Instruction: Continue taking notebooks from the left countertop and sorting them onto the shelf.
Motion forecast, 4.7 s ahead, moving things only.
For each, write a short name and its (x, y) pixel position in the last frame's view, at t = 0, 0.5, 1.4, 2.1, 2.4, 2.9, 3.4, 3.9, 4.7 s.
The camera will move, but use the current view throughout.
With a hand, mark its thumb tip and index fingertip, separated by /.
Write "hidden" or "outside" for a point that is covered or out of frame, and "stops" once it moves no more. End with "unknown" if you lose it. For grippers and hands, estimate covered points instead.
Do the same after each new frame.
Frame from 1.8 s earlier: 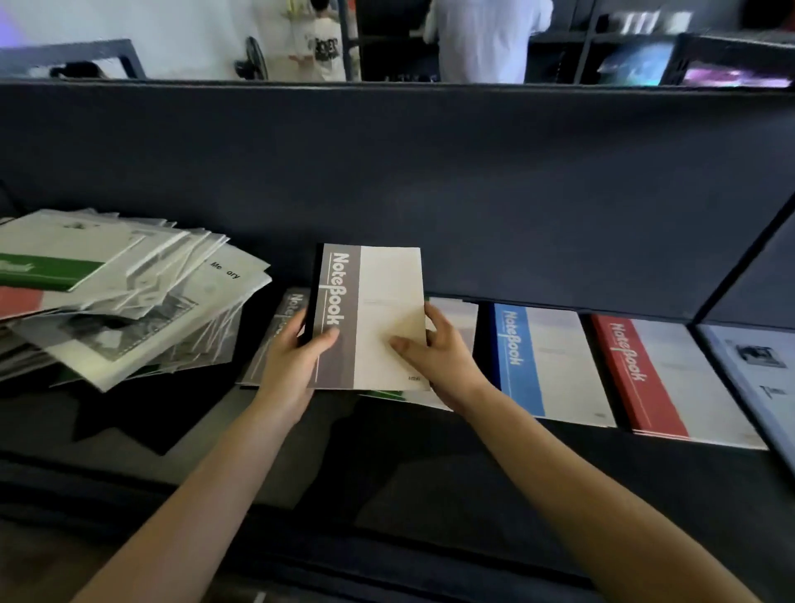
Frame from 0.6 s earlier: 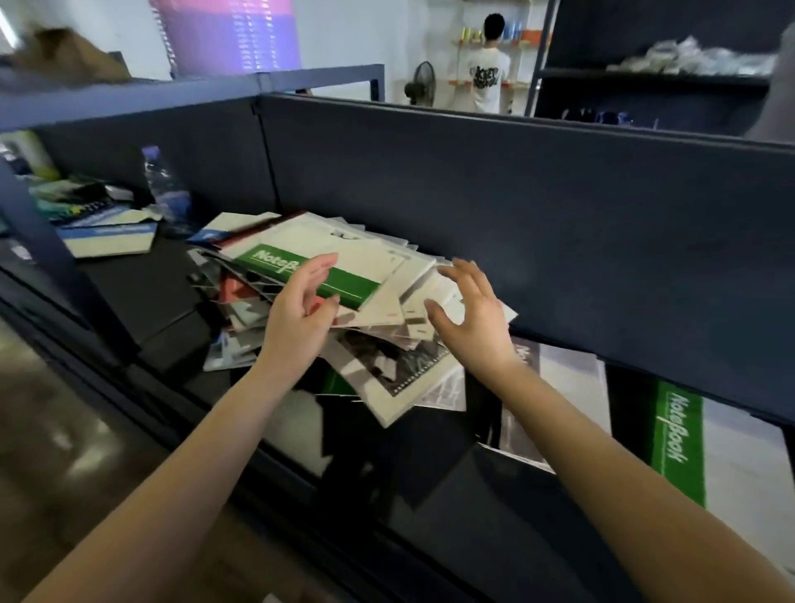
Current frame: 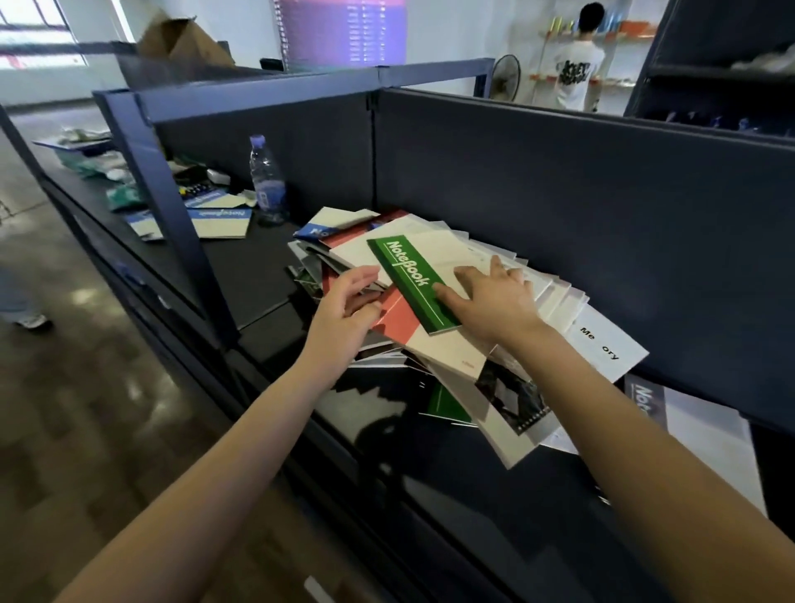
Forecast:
green-striped notebook: (441, 274) (434, 288) (393, 319) (399, 321) (410, 319) (443, 364) (505, 431) (710, 504) outside
red-striped notebook: (429, 333) (421, 358) (428, 406) (449, 384) (462, 388) (472, 449) (543, 556) outside outside
large white Time & Memory notebook: (429, 233) (429, 233) (429, 233) (468, 272) (474, 274) (489, 292) (531, 319) (716, 346) outside
left hand: (374, 302)/(381, 268) (390, 310)/(378, 275) (386, 331)/(355, 275) (381, 327)/(349, 274) (393, 332)/(367, 281) (422, 369)/(398, 313) (485, 438)/(463, 374) (683, 513)/(687, 451) outside
right hand: (435, 285)/(459, 266) (441, 308)/(478, 267) (441, 321)/(442, 296) (494, 298)/(533, 263) (512, 315)/(541, 274) (532, 341)/(543, 332) (602, 423)/(623, 413) outside unknown

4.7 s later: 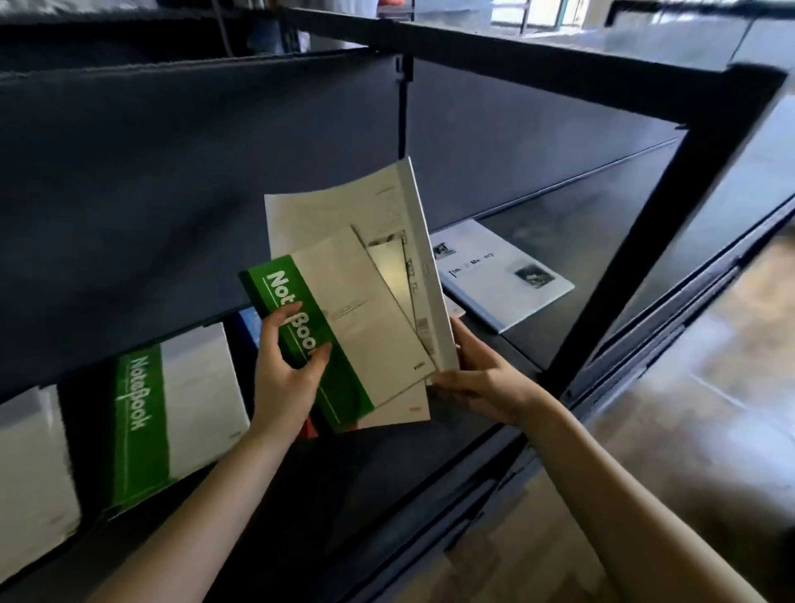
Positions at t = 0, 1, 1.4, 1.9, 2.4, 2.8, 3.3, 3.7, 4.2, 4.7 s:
green-striped notebook: (340, 326) (304, 335) (264, 350) (192, 350) (203, 359) (192, 398) (181, 394) stops
red-striped notebook: (385, 408) (340, 411) (300, 439) (201, 498) outside outside outside (187, 470) (378, 331) (406, 289)
large white Time & Memory notebook: (366, 236) (294, 245) (242, 252) (10, 374) outside outside outside (104, 349) (280, 349) (263, 348)
left hand: (331, 343)/(304, 303) (286, 347)/(251, 302) (255, 368)/(157, 324) (135, 464)/(23, 440) outside outside outside (82, 470)/(13, 434) (270, 392)/(217, 327) (230, 393)/(171, 331)
right hand: (429, 381)/(419, 316) (394, 336)/(380, 289) (331, 348)/(350, 265) (273, 343)/(269, 330) (260, 365)/(257, 338) (226, 420)/(229, 344) (110, 544)/(170, 400) (259, 413)/(266, 361) (428, 319)/(421, 296) (437, 268)/(424, 252)

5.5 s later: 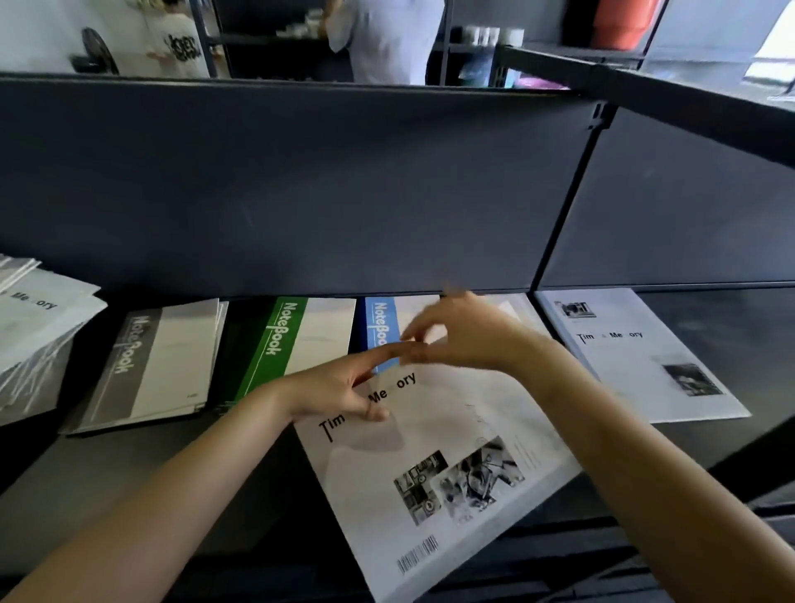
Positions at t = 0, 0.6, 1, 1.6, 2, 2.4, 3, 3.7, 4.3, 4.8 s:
large white Time & Memory notebook: (435, 460) (501, 463) (463, 333) (535, 321) (597, 338) (620, 340) (616, 331) (624, 332) (647, 361) (561, 358)
left hand: (392, 413)/(418, 344) (384, 371)/(390, 322) (395, 322)/(377, 280) (476, 333)/(452, 282) (558, 353)/(529, 307) (551, 357)/(572, 343) (537, 368)/(537, 342) (516, 354)/(522, 352) (429, 338)/(443, 344) (198, 420)/(218, 404)
right hand: (397, 353)/(398, 331) (466, 345)/(462, 331) (519, 273)/(514, 273) (588, 331)/(607, 306) (628, 384)/(641, 367) (591, 383)/(630, 374) (588, 392)/(600, 368) (592, 384)/(603, 362) (549, 351)/(555, 325) (294, 364)/(289, 331)

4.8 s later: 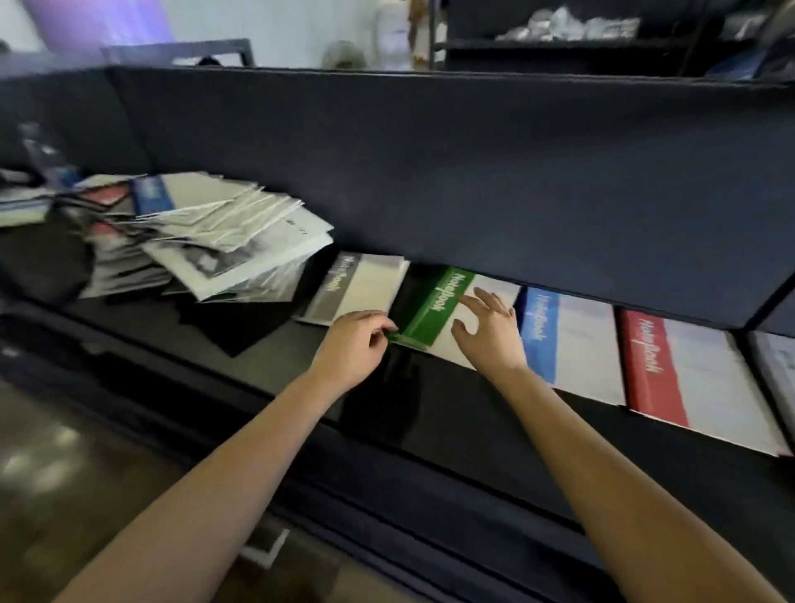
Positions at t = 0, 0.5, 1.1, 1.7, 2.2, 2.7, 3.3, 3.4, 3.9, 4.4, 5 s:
blue-striped notebook: (186, 193) (186, 193) (186, 193) (181, 192) (200, 201) (240, 215) (327, 221) (353, 220) (496, 273) (603, 320) (567, 340)
gray-striped notebook: hidden hidden hidden hidden hidden (251, 255) (363, 193) (392, 193) (436, 303) (439, 276) (427, 263)
left hand: (378, 336)/(392, 330) (233, 319)/(251, 307) (118, 238)/(116, 214) (132, 191)/(111, 177) (167, 205)/(153, 180) (201, 223)/(196, 197) (271, 217)/(263, 192) (294, 227)/(286, 201) (434, 290)/(421, 260) (412, 279)/(395, 256) (395, 260)/(382, 241)
right hand: (456, 320)/(457, 292) (314, 304)/(311, 275) (197, 231)/(207, 216) (175, 200)/(205, 186) (188, 205)/(217, 204) (239, 210)/(262, 196) (338, 241)/(358, 208) (367, 246)/(384, 217) (513, 305)/(534, 291) (634, 350)/(657, 324) (523, 294)/(541, 274)

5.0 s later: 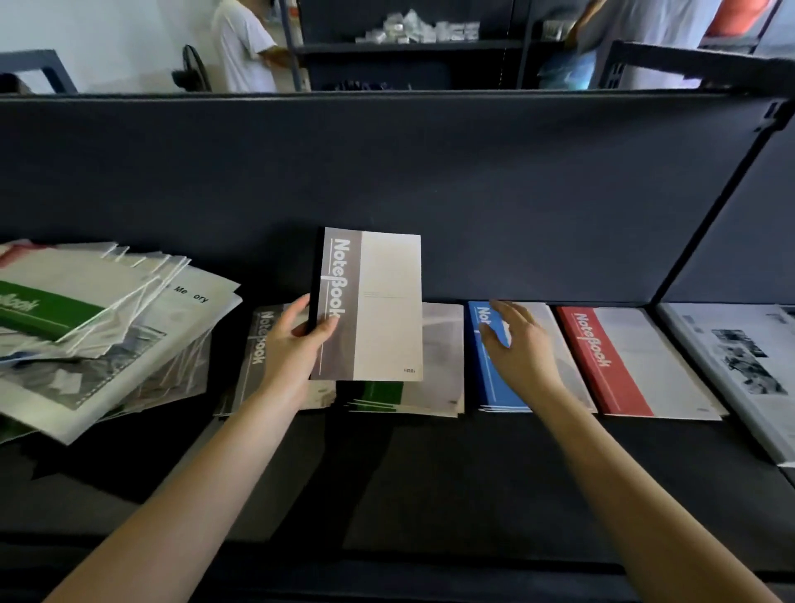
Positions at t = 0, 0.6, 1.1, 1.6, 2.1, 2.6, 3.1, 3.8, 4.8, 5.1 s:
green-striped notebook: (429, 367) (429, 367) (429, 367) (429, 367) (421, 353) (407, 350) (405, 345) (408, 352) stops
blue-striped notebook: (528, 356) (522, 355) (522, 355) (522, 355) (522, 355) (522, 355) (522, 355) (516, 350) (505, 354) (505, 354)
gray-striped notebook: (366, 305) (300, 342) (297, 353) (294, 348) stops
left hand: (334, 315)/(310, 292) (244, 371)/(224, 330) (272, 405)/(249, 338) (276, 396)/(285, 332) (387, 410)/(383, 333) (387, 402)/(383, 333) (393, 403)/(391, 335) (514, 419)/(504, 348) (620, 416)/(615, 344) (617, 404)/(630, 353)
right hand: (482, 323)/(492, 296) (314, 341)/(328, 296) (315, 354)/(319, 325) (305, 346)/(309, 316) (408, 371)/(430, 338) (409, 375)/(432, 339) (397, 372)/(420, 341) (527, 387)/(561, 360) (673, 410)/(708, 379) (661, 413)/(692, 378)

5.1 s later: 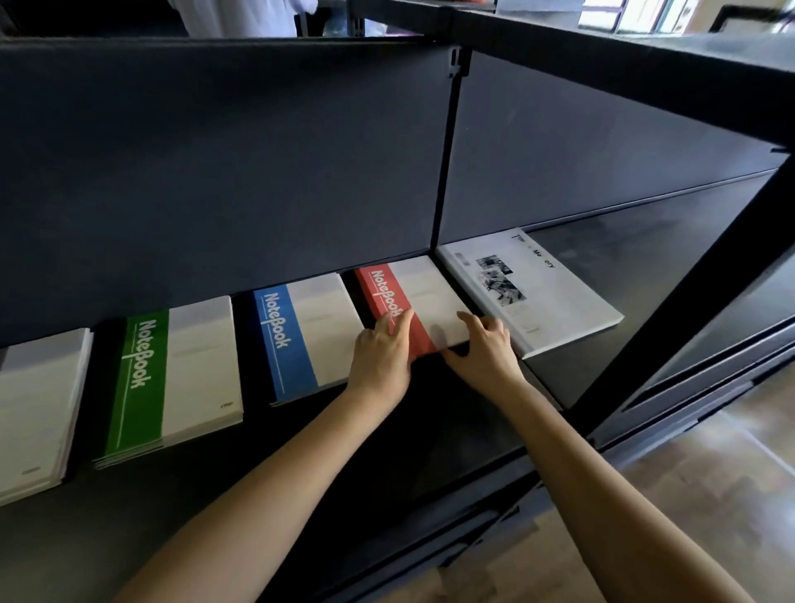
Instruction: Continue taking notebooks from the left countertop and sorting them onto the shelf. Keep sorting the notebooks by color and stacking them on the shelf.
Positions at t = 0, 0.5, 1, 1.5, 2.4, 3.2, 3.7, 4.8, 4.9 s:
left hand: (406, 352)/(407, 302) (416, 354)/(414, 300) (186, 402)/(161, 349) outside unknown
right hand: (442, 347)/(462, 308) (452, 335)/(454, 296) (229, 355)/(212, 313) outside outside outside outside outside outside

